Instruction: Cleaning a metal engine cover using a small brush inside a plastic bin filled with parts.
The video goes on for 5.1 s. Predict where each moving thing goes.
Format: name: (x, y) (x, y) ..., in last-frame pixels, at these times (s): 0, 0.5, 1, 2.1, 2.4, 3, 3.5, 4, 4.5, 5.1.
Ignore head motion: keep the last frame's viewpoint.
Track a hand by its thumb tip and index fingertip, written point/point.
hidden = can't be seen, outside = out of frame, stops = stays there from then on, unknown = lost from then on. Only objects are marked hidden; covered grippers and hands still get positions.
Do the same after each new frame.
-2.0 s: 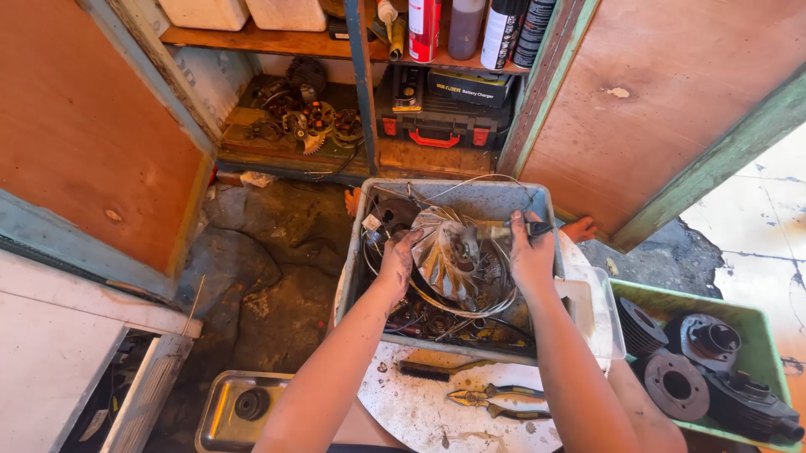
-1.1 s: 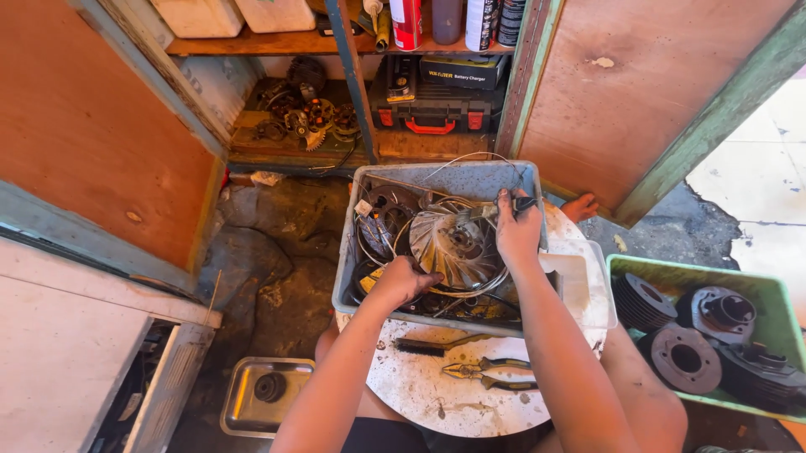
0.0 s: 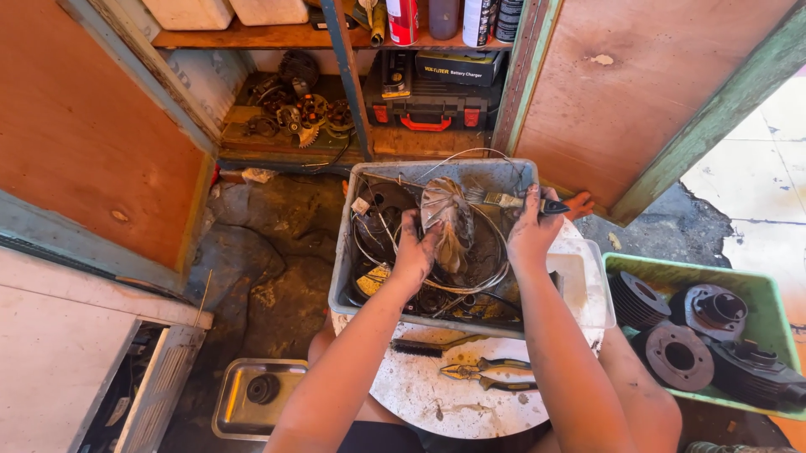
round finned metal engine cover: (447, 224) (445, 217) (444, 226) (449, 244) (459, 244) (448, 244) (439, 241) stops
small black-handled paintbrush: (516, 203) (512, 202) (529, 204) (586, 278) (521, 228) (464, 217) (449, 216) (443, 219) (450, 205) (453, 206)
left hand: (442, 220)/(431, 216) (440, 192)/(445, 195) (395, 223)/(421, 202) (435, 224)/(445, 222) (447, 248)/(438, 215) (398, 194)/(418, 199) (390, 191)/(416, 202) (393, 192)/(418, 196) (400, 200)/(420, 207) (388, 192)/(416, 205)
right hand: (535, 188)/(524, 198) (534, 186)/(523, 197) (565, 194)/(547, 204) (604, 279)/(604, 282) (533, 220)/(531, 223) (480, 197)/(482, 203) (458, 196)/(454, 210) (440, 209)/(451, 211) (455, 195)/(451, 204) (465, 192)/(455, 210)

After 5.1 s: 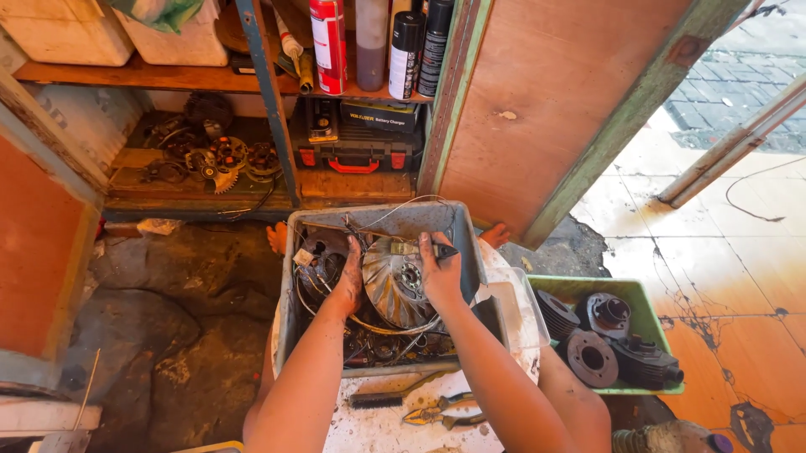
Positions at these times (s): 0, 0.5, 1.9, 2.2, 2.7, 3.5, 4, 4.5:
small black-handled paintbrush: (413, 249) (426, 258) (416, 271) (413, 273) (438, 259) (423, 259) (431, 263) (415, 277)
left hand: (344, 239)/(368, 250) (353, 237)/(369, 241) (356, 245)/(377, 248) (358, 239)/(381, 247) (356, 241)/(384, 252) stops
right hand: (424, 236)/(415, 253) (429, 238)/(422, 250) (428, 245)/(426, 254) (416, 250)/(414, 258) (448, 236)/(448, 244) (433, 244)/(430, 262) (443, 247)/(437, 263) (419, 259)/(418, 279)

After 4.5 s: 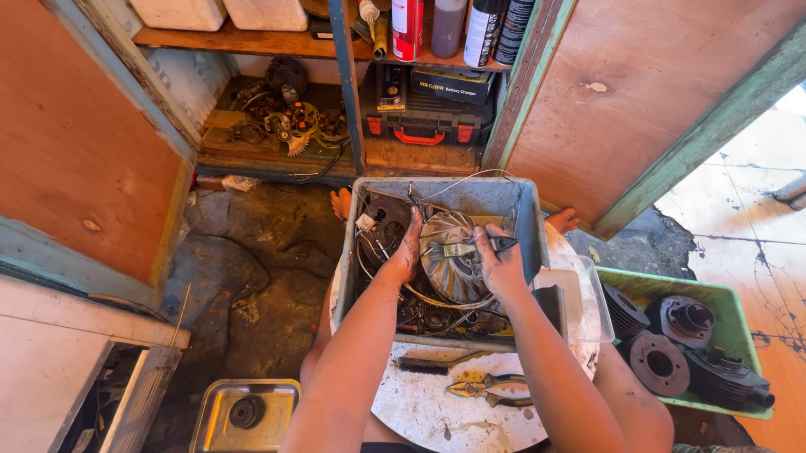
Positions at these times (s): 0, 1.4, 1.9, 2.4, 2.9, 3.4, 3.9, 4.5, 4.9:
small black-handled paintbrush: (471, 248) (473, 252) (478, 246) (468, 258) (495, 242) (483, 250) (497, 254) (497, 244) (636, 314)
left hand: (414, 206)/(443, 222) (410, 209)/(431, 219) (415, 208)/(423, 218) (432, 203)/(442, 209) (438, 227)/(439, 238) (428, 228)/(439, 236) (428, 231)/(435, 241) (432, 223)/(440, 233) (457, 235)/(451, 245)
right hand: (478, 230)/(474, 250) (483, 225)/(480, 236) (486, 227)/(476, 244) (470, 234)/(465, 247) (507, 219)/(499, 228) (477, 231)/(475, 253) (503, 217)/(506, 223) (504, 220)/(506, 226) (659, 310)/(657, 320)

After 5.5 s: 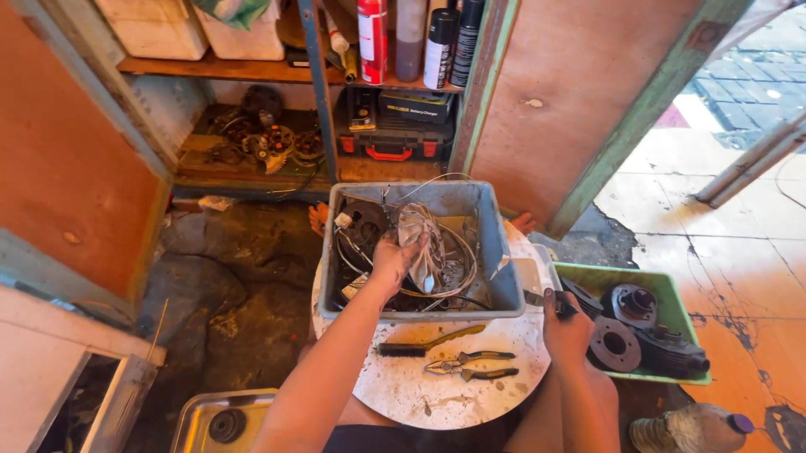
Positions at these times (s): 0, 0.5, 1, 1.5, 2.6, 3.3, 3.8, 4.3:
round finned metal engine cover: (421, 247) (396, 256) (406, 250) (410, 241) (418, 241) stops
small black-handled paintbrush: (548, 302) (488, 240) (461, 223) (437, 198) (434, 263) (445, 250) (455, 235) (459, 234)
left hand: (424, 234)/(418, 237) (390, 268)/(384, 256) (400, 273)/(389, 260) (421, 261)/(394, 235) (408, 261)/(383, 242) (409, 265)/(387, 235) (407, 263)/(385, 239) (405, 258)/(376, 229)
right hand: (551, 291)/(554, 299) (483, 236)/(476, 230) (443, 209)/(446, 217) (423, 210)/(438, 211) (425, 265)/(423, 261) (435, 255)/(440, 254) (450, 237)/(446, 238) (454, 233)/(451, 235)

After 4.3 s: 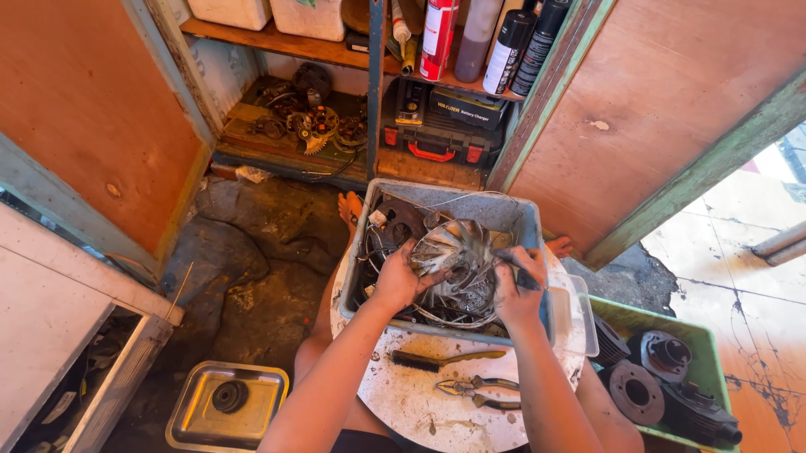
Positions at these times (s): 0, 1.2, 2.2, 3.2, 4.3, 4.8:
small black-handled paintbrush: (504, 262) (508, 254) (527, 261) (450, 284) (469, 260) (481, 258)
left hand: (437, 272)/(411, 235) (446, 280)/(426, 245) (447, 275)/(427, 244) (441, 282)/(421, 261) (443, 272)/(430, 254) (448, 268)/(435, 249)
right hand: (499, 260)/(495, 262) (511, 252)/(507, 259) (519, 254)/(515, 251) (449, 302)/(449, 284) (467, 272)/(466, 261) (483, 262)/(479, 266)

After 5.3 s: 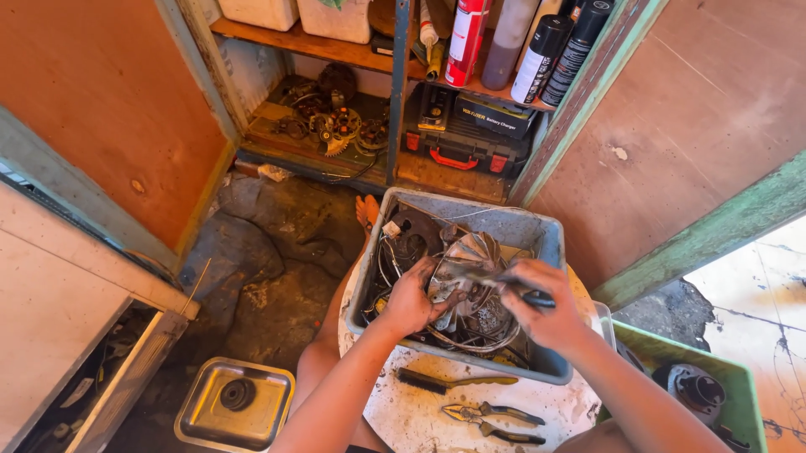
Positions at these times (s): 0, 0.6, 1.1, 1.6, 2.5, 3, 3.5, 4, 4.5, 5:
round finned metal engine cover: (465, 267) (462, 269) (458, 273) (464, 276) (463, 273) (465, 276) (470, 282) stops
small black-handled paintbrush: (500, 283) (481, 282) (611, 284) (591, 305) (488, 288) (489, 296) (510, 293) (509, 283) (502, 295) (502, 316)
left hand: (460, 292)/(447, 272) (462, 293)/(448, 268) (456, 288)/(438, 268) (462, 292)/(449, 267) (456, 296)/(447, 270) (460, 298)/(449, 273) (469, 323)/(451, 290) (466, 326)/(446, 293) (462, 315)/(445, 291) (462, 311)/(445, 292)
right hand: (502, 290)/(498, 292) (485, 297)/(481, 285) (601, 269)/(618, 283) (579, 311)/(583, 311) (490, 300)/(486, 295) (499, 306)/(499, 299) (514, 295)/(510, 301) (516, 295)/(514, 285) (506, 302)/(498, 294) (501, 329)/(490, 309)

